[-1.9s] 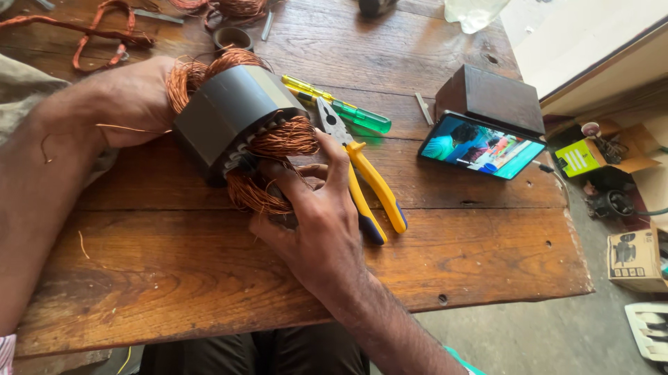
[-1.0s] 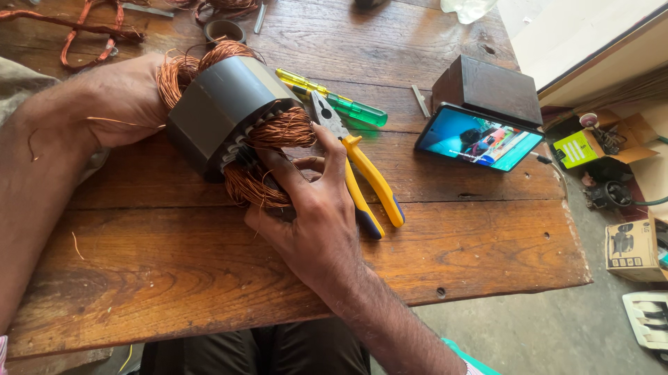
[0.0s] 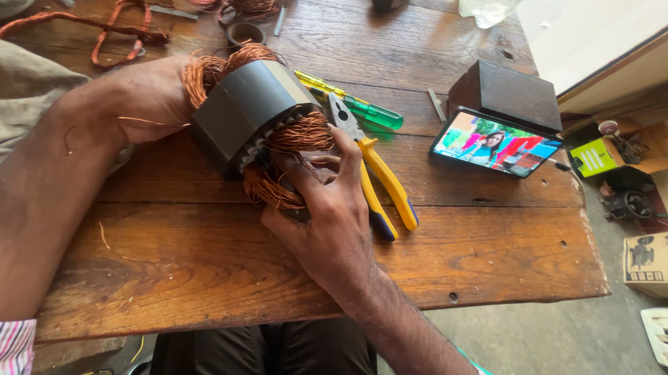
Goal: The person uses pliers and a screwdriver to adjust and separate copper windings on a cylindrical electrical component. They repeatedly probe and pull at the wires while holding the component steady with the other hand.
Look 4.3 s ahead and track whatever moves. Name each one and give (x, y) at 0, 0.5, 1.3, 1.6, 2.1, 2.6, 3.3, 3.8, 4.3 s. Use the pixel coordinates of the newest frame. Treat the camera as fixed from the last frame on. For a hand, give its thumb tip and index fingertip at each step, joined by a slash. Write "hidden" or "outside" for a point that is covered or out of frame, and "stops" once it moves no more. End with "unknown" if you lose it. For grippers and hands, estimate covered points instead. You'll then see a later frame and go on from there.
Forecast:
grey motor stator with copper windings: (255, 117) (255, 118) (255, 114) (255, 114) (252, 117) (258, 114) (262, 108) (267, 102) (260, 106)
left hand: (237, 115)/(242, 112) (241, 110)/(249, 110) (242, 113)/(249, 111) (237, 116)/(245, 110) (229, 122)/(244, 112) (233, 117)/(250, 100) (245, 98)/(254, 93) (246, 89)/(246, 76) (240, 110)/(255, 83)
right hand: (270, 213)/(282, 153) (269, 215)/(279, 156) (274, 206)/(278, 153) (288, 200)/(267, 142) (309, 182)/(273, 141) (299, 203)/(279, 149) (298, 179)/(302, 131) (303, 188)/(297, 134) (294, 154)/(273, 124)

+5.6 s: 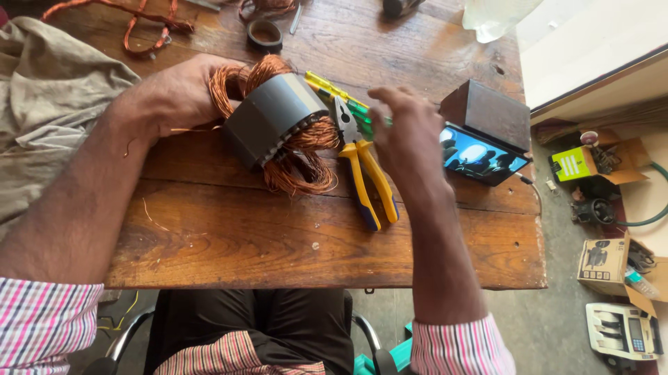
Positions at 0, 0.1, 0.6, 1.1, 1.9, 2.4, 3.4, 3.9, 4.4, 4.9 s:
long green-handled screwdriver: (350, 107) (352, 106) (434, 171) (332, 180) (316, 167) (331, 188) (332, 190) (428, 186) (356, 89) (361, 88)
right hand: (366, 117)/(366, 100) (359, 119)/(359, 97) (443, 212)/(439, 171) (345, 219)/(339, 178) (334, 199)/(324, 162) (353, 234)/(336, 180) (357, 238)/(339, 184) (433, 215)/(431, 175) (367, 132)/(375, 96) (321, 175)/(358, 105)

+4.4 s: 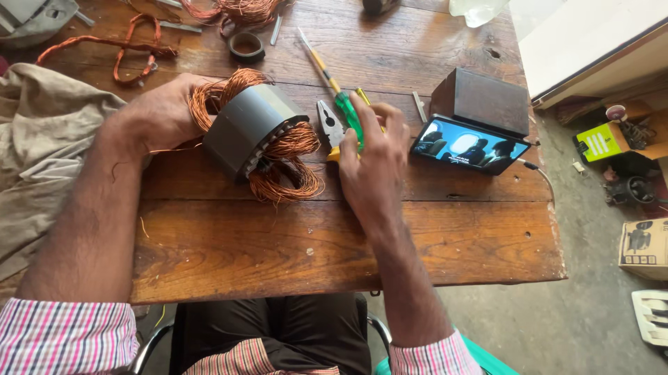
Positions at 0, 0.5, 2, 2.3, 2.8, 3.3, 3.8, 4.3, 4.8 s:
yellow-handled pliers: (340, 150) (340, 150) (364, 164) (353, 163) stops
left hand: (242, 123)/(255, 108) (245, 127)/(254, 111) (244, 121)/(251, 113) (248, 128)/(256, 117) (243, 127)/(252, 114) (242, 128)/(250, 118) (250, 129)/(257, 121) (245, 128)/(248, 125) (247, 128)/(251, 122)
right hand: (349, 131)/(353, 93) (302, 179)/(332, 105) (285, 163)/(298, 118) (299, 169)/(321, 122) (313, 170)/(333, 137) (314, 170)/(334, 136) (280, 202)/(300, 180) (270, 171)/(260, 153) (276, 177)/(268, 161)

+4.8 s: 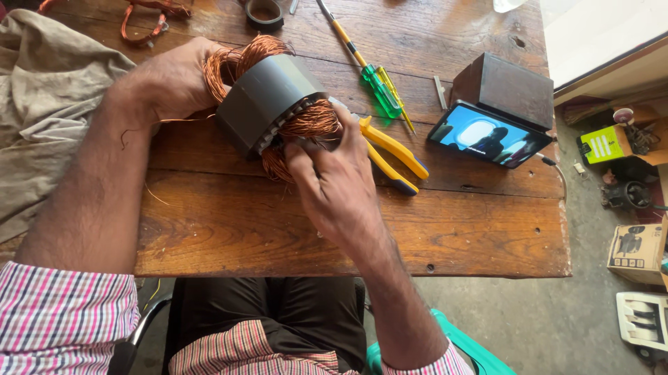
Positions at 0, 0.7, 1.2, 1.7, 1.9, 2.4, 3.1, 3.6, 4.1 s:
grey motor stator with copper windings: (270, 104) (272, 104) (273, 104) (279, 102) stops
long green-handled screwdriver: (361, 61) (361, 61) (361, 61) (361, 61) (361, 61) (361, 61) (362, 64) (375, 63) (414, 239)
left hand: (265, 98)/(269, 93) (262, 96)/(272, 87) (263, 90)/(271, 83) (261, 90)/(271, 83) (269, 77)/(271, 75) (268, 80)/(272, 77) (265, 88)/(278, 79) (267, 89)/(277, 81) (262, 92)/(272, 82)
right hand: (295, 152)/(286, 136) (297, 162)/(299, 149) (298, 162)/(299, 148) (308, 157)/(303, 143) (313, 156)/(307, 146) (304, 156)/(302, 150) (363, 80)/(372, 65) (378, 74)/(385, 58) (435, 265)/(427, 226)

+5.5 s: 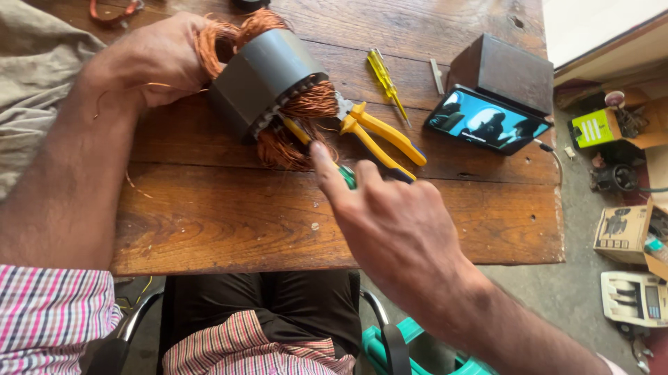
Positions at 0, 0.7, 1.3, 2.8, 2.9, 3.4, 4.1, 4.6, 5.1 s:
long green-handled screwdriver: (318, 149) (340, 184) (405, 119) (368, 67) (368, 67) (368, 67) (368, 67) (368, 70) (366, 65)
small yellow tester screwdriver: (387, 85) (387, 85) (387, 85) (387, 85) (387, 85) (387, 85) (387, 85) (387, 85) (393, 62)
left hand: (247, 77)/(254, 63) (250, 77)/(259, 64) (242, 79)/(250, 67) (244, 87)/(254, 67) (247, 85)/(258, 64) (256, 76)/(265, 62) (253, 66)/(261, 66) (253, 70)/(262, 63) (262, 68)/(271, 63)
right hand: (363, 201)/(323, 139) (381, 240)/(341, 170) (408, 152)/(415, 111) (294, 125)/(318, 70) (293, 124)/(318, 71) (294, 121)/(318, 78) (295, 130)/(322, 73) (368, 86)/(376, 64) (385, 63)/(399, 35)

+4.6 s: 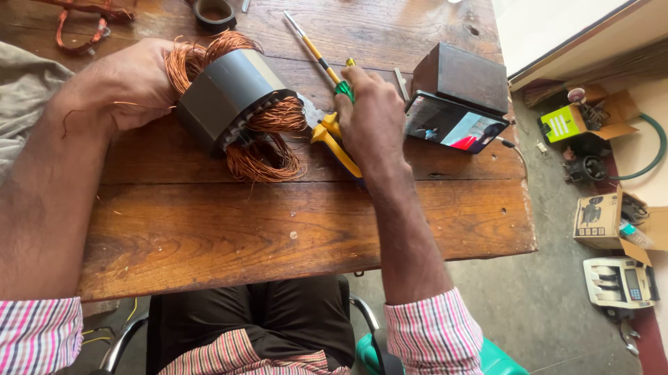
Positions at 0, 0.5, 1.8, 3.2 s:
small yellow tester screwdriver: (352, 65) (357, 69) (274, 172) (283, 140)
right hand: (337, 95)/(343, 73) (353, 72)/(364, 45) (284, 200)/(291, 178) (294, 154)/(309, 173)

